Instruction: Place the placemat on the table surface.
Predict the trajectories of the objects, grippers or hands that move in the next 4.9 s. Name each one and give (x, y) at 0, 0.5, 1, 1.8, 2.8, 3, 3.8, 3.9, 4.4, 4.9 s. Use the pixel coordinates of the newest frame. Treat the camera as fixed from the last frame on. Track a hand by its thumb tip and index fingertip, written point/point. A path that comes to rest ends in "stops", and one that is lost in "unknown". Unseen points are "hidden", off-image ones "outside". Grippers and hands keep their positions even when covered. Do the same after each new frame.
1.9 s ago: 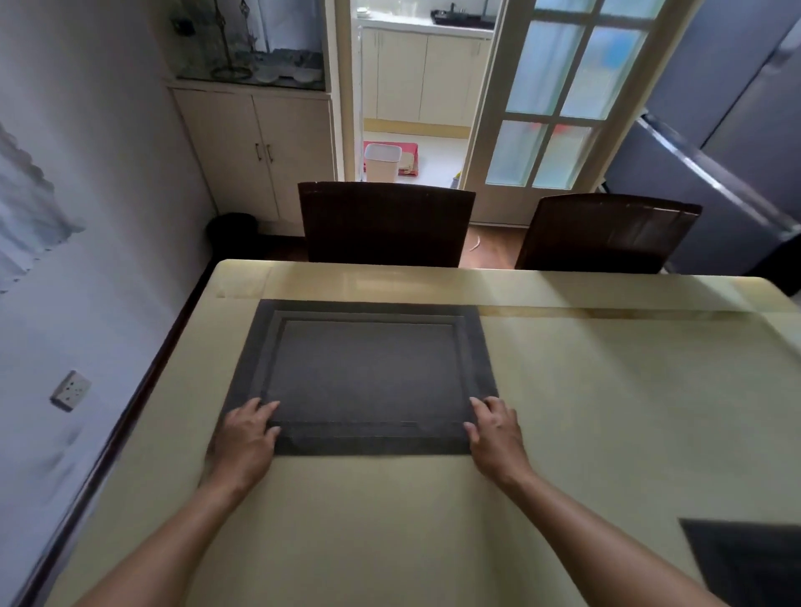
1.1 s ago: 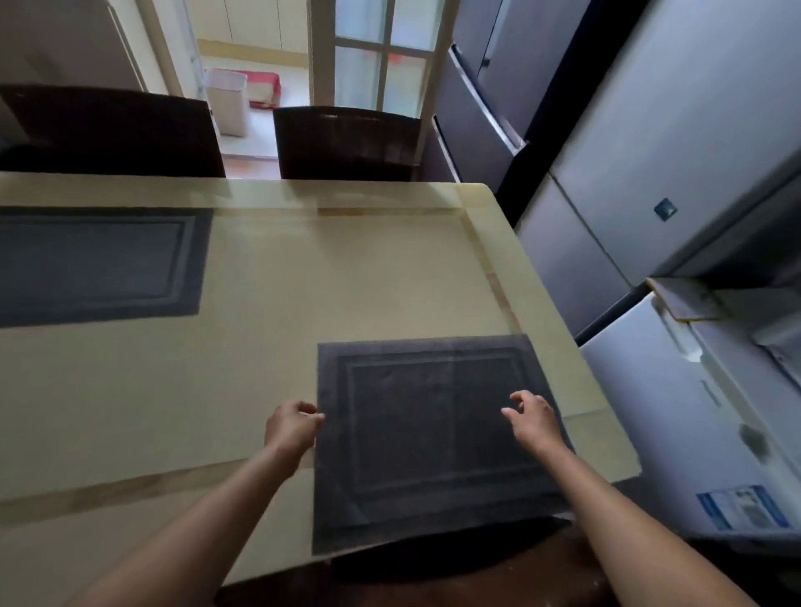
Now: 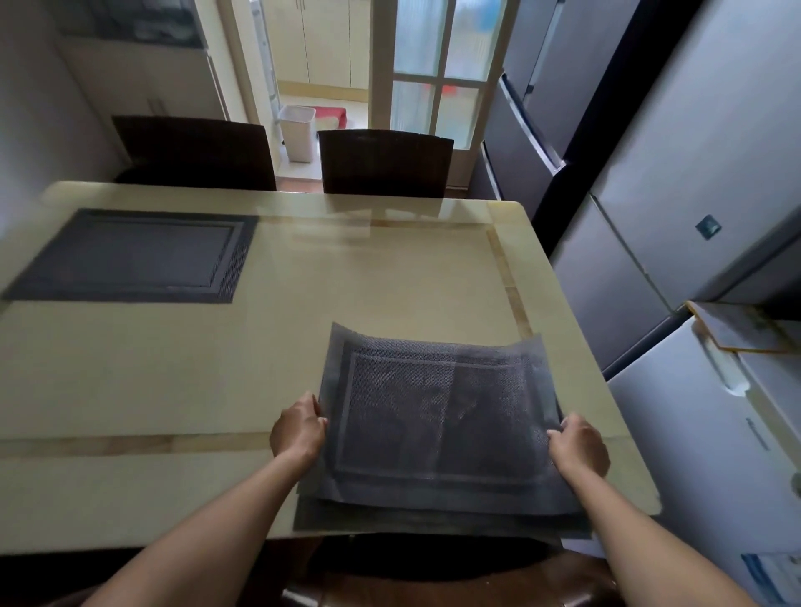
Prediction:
dark gray woven placemat: (441, 423) (420, 414) (214, 373) (61, 378) (52, 368) (49, 367) (57, 369) (56, 369) (48, 369) (127, 392)
left hand: (321, 416)/(316, 417) (298, 402)/(300, 398) (71, 370)/(71, 366) outside outside outside outside outside outside (200, 369)/(205, 360)
right hand: (553, 431)/(563, 433) (539, 401)/(541, 403) (355, 359)/(355, 364) (193, 379)/(200, 384) (184, 388)/(186, 393) (181, 388)/(177, 391) (193, 387)/(198, 393) (195, 385)/(198, 392) (155, 398)/(166, 385) (341, 377)/(354, 367)

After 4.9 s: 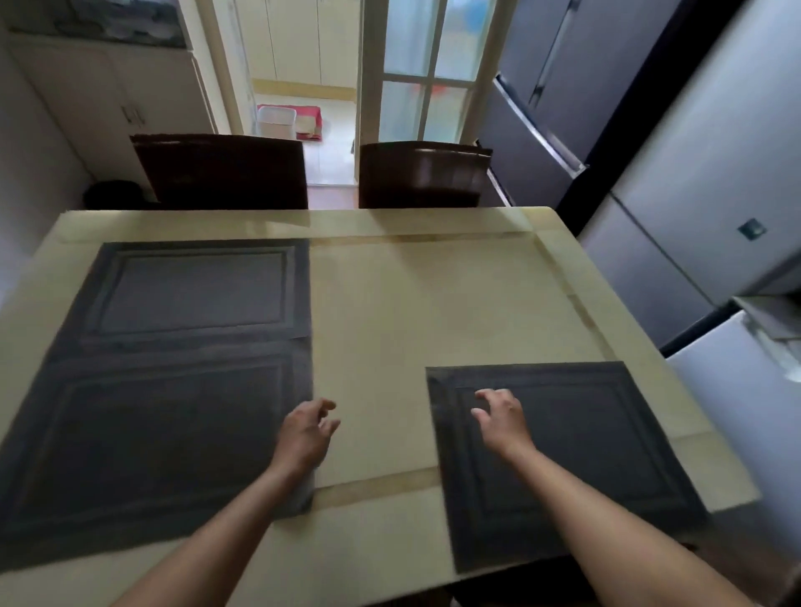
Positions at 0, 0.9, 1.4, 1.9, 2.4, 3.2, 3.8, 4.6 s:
dark gray woven placemat: (557, 451) (523, 455) (517, 402) (476, 303) (472, 290) (474, 284) (479, 282) (488, 275)
left hand: (336, 421)/(333, 409) (451, 447)/(447, 447) (437, 382)/(439, 381) (425, 293)/(423, 280) (419, 285)/(405, 270) (418, 283)/(404, 269) (415, 287)/(399, 273) (447, 425)/(436, 421)
right hand: (475, 410)/(479, 396) (675, 453)/(683, 450) (663, 380)/(668, 385) (580, 282)/(578, 281) (571, 279)/(564, 271) (568, 275)/(561, 268) (567, 274)/(561, 268) (655, 418)/(657, 412)

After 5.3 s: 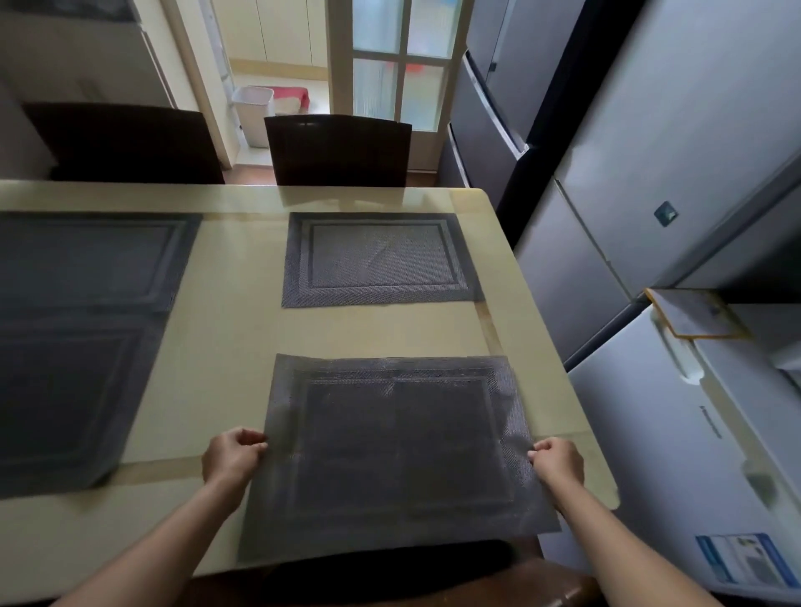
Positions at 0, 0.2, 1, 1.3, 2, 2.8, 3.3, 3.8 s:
dark gray woven placemat: (398, 444) (390, 414) (384, 396) (387, 393) (387, 389) (390, 382) (395, 374) (400, 382)
left hand: (269, 447)/(267, 440) (268, 409)/(267, 403) (277, 389)/(274, 376) (278, 386)/(273, 374) (279, 386)/(273, 377) (279, 384)/(272, 374) (326, 420)/(322, 387) (296, 452)/(284, 425)
right hand: (528, 455)/(530, 454) (517, 408)/(521, 406) (508, 380)/(514, 384) (509, 381)/(513, 386) (508, 380)/(512, 386) (511, 379)/(514, 385) (473, 426)/(471, 395) (466, 430)/(466, 403)

